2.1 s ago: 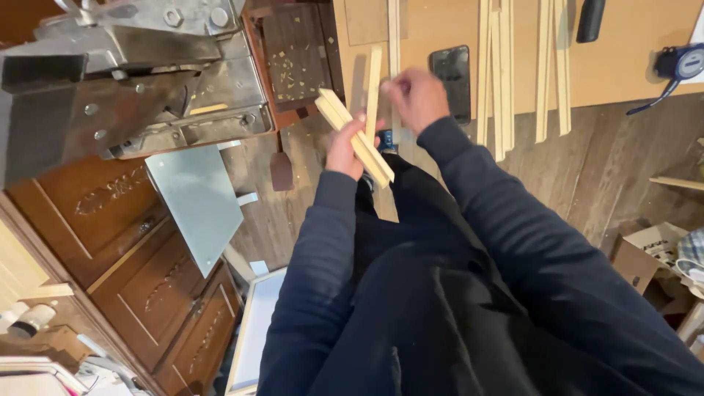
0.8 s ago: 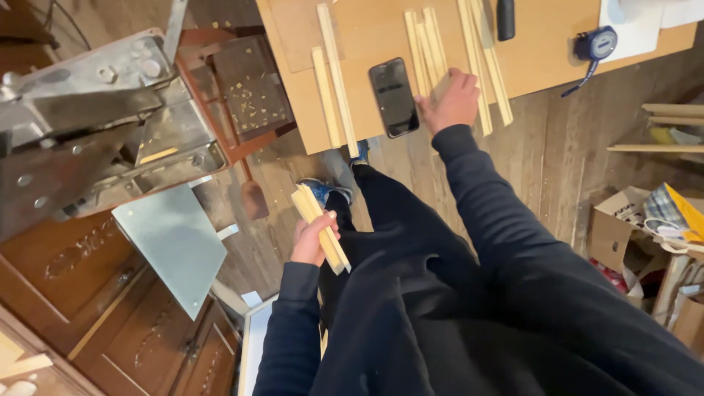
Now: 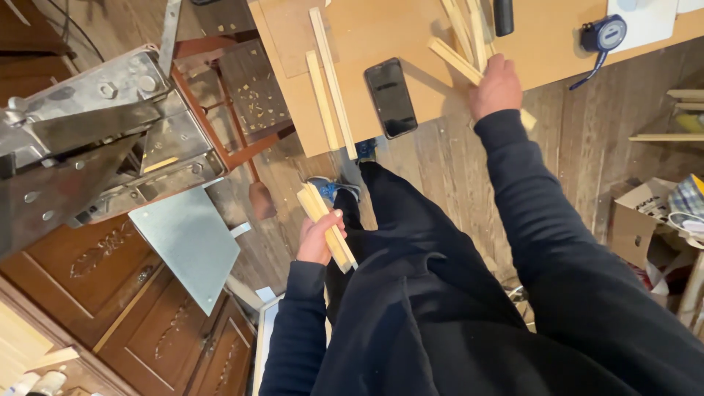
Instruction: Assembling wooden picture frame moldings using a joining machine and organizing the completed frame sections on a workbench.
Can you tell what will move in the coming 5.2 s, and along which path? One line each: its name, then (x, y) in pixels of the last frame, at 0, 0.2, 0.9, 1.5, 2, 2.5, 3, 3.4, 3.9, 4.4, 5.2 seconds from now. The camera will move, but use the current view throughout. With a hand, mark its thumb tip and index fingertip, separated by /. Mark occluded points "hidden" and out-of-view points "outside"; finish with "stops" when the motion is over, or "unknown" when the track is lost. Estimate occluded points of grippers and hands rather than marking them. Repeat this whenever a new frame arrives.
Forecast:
bundle of short wooden moldings: (327, 228) (330, 225) (350, 240) (468, 320) (645, 347) outside outside outside outside outside outside
bundle of long wooden moldings: (471, 55) (480, 51) (467, 70) (608, 336) (700, 391) outside outside outside outside outside outside
left hand: (337, 212)/(337, 214) (339, 211)/(338, 212) (362, 227)/(360, 225) (482, 314)/(476, 312) (641, 359)/(630, 356) outside outside outside outside outside outside
right hand: (475, 84)/(490, 69) (480, 81)/(502, 58) (465, 104)/(477, 90) (596, 339)/(589, 308) outside/(656, 380) outside outside outside outside outside outside

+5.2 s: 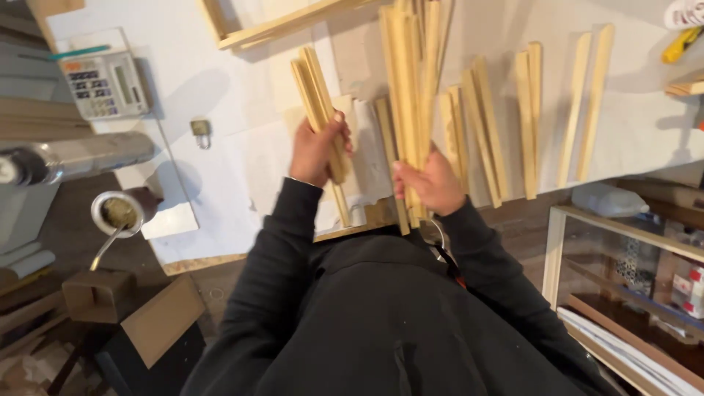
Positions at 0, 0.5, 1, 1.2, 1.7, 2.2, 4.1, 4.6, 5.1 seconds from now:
bundle of short wooden moldings: (319, 112) (246, 196) (220, 178) (218, 178) (233, 176) (233, 174) stops
bundle of long wooden moldings: (409, 105) (352, 146) (280, 152) (259, 163) (264, 163) (264, 163) (264, 163) (299, 118) (259, 164)
stack of paper sheets: (357, 165) (357, 165) (357, 165) (357, 165) (342, 149) (352, 149) hidden hidden hidden
thin wooden molding: (341, 204) (341, 204) (341, 204) (341, 204) (341, 204) (341, 204) (341, 204) (296, 110) hidden
left hand: (341, 116)/(340, 117) (267, 191)/(268, 192) (237, 185)/(224, 182) (235, 188)/(221, 185) (246, 191)/(233, 187) stops
right hand: (397, 164)/(397, 145) (354, 195)/(359, 178) (285, 200)/(298, 181) (271, 215)/(293, 187) (341, 144)/(355, 103) (346, 131)/(359, 108) unknown

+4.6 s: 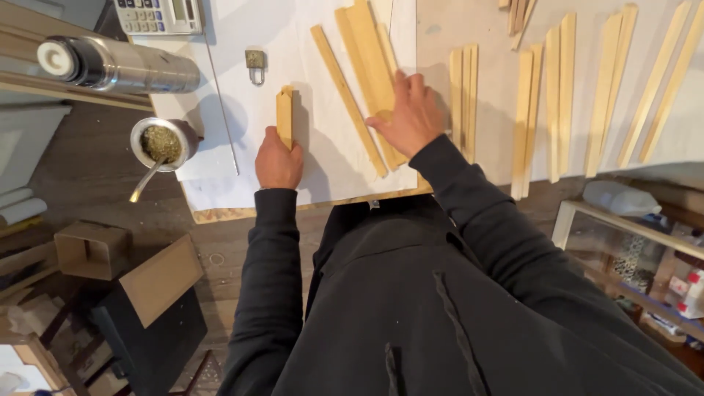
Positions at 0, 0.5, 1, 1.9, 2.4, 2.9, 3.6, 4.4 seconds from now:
bundle of long wooden moldings: (368, 72) (317, 119) stops
pair of wooden moldings: (560, 97) (560, 97) (560, 97) (560, 97) (560, 97) (560, 97) (560, 97) (610, 79)
pair of wooden moldings: (611, 90) (611, 90) (611, 90) (611, 90) (611, 90) (611, 90) (645, 82) (628, 100)
pair of pale wooden moldings: (662, 79) (662, 79) (662, 79) (662, 79) (662, 79) (668, 86) (675, 96) (675, 96)
bunch of darker wooden strips: (518, 19) (518, 19) (518, 19) outside hidden hidden hidden hidden
right hand: (368, 124)/(402, 74) (408, 153)/(419, 131) (501, 64)/(529, 7) (500, 17)/outside unknown

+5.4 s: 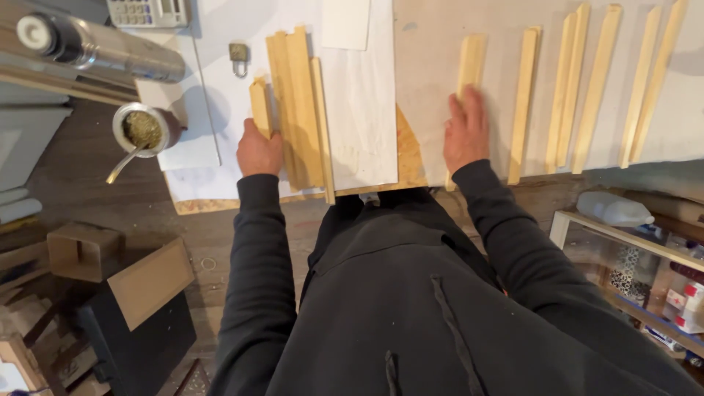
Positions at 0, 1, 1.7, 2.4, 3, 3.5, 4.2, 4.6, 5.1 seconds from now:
bundle of short wooden moldings: (261, 110) (267, 115) (269, 117) (263, 119) (261, 120) (251, 133) (248, 136) stops
set of grooved wooden moldings: (468, 93) (461, 122) stops
pair of long wooden moldings: hidden (315, 102) (335, 113) (360, 138) (418, 92) (412, 112) stops
pair of long wooden moldings: hidden hidden hidden (325, 121) (325, 121) (314, 103) (299, 98) (345, 127) (358, 95)
left hand: (275, 134)/(258, 128) (275, 141)/(261, 132) (276, 143)/(263, 132) (274, 141)/(259, 134) (272, 143)/(257, 136) (264, 145)/(256, 135) (260, 148)/(254, 135) stops
right hand: (442, 127)/(445, 100) (315, 169)/(313, 145) (346, 171)/(356, 146) (381, 206)/(390, 191) (415, 159)/(433, 155) (325, 151)/(336, 148) (299, 148)/(316, 134) (351, 174)/(366, 160) (357, 137)/(375, 126)

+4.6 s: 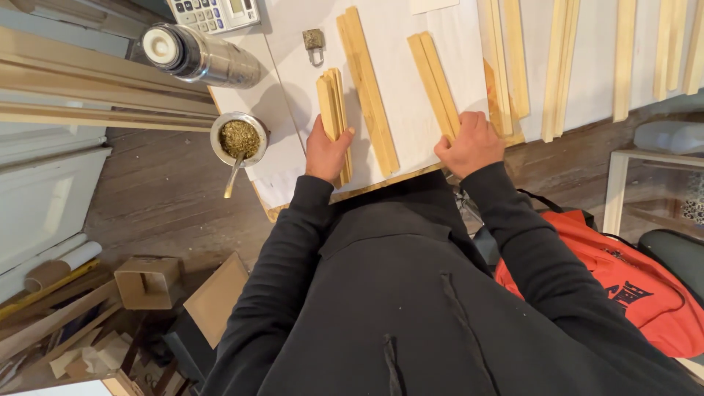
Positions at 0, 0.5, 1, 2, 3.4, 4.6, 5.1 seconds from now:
bundle of short wooden moldings: (334, 121) (334, 120) (333, 121) (369, 129) (524, 91) (575, 110) (540, 125)
pair of long wooden moldings: (436, 88) (445, 49) (439, 57) stops
short wooden molding: hidden hidden hidden (396, 126) outside outside outside
short wooden molding: hidden hidden hidden hidden hidden (659, 85) outside
left hand: (350, 130)/(338, 119) (351, 130)/(339, 119) (351, 130)/(338, 118) (383, 135)/(378, 124) (546, 85)/(537, 91) (592, 94)/(603, 107) (557, 110)/(564, 109)
right hand: (447, 138)/(463, 119) (448, 97)/(468, 80) (414, 112)/(433, 90) (391, 113)/(379, 117) outside (596, 75)/(577, 89) (661, 36)/(641, 32)

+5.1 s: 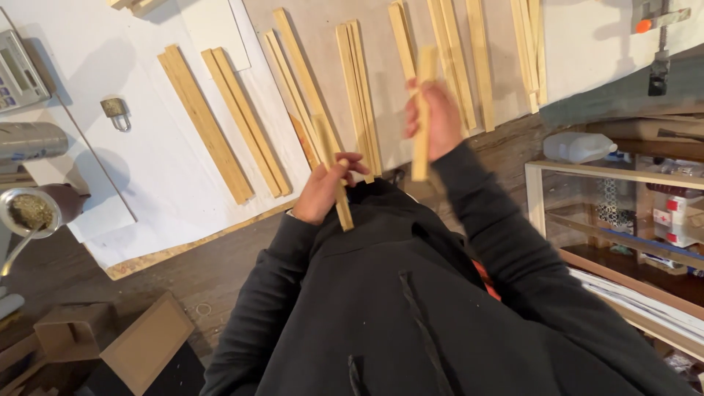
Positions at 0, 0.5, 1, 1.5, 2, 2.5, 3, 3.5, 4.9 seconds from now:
bundle of short wooden moldings: (334, 176) (302, 172) (299, 174) (297, 180) (286, 190) (268, 197) (265, 195) (269, 196) (274, 198)
set of grooved wooden moldings: (357, 99) (357, 99) (357, 99) (357, 99) (329, 70) (322, 91) stops
pair of wooden moldings: (404, 49) (404, 49) (404, 49) (393, 71) (347, 81) stops
pair of long wooden moldings: (301, 90) (301, 90) (301, 90) (301, 90) (301, 90) (289, 79) (291, 105) stops
short wooden molding: (424, 113) (496, 29) (488, 31) (483, 54) stops
left hand: (343, 163)/(358, 159) (312, 157)/(329, 160) (308, 159)/(325, 163) (305, 164)/(321, 166) (292, 174)/(308, 174) (277, 182)/(292, 182) (273, 180)/(289, 181) (278, 180)/(295, 182) (283, 183)/(299, 186)
right hand: (421, 93)/(409, 88) (482, 56)/(510, 19) (470, 65)/(494, 35) (399, 97)/(406, 62) (351, 115)/(351, 81) (296, 120)/(297, 85) (375, 98)/(387, 69) (367, 97)/(374, 69) (458, 78)/(478, 56)

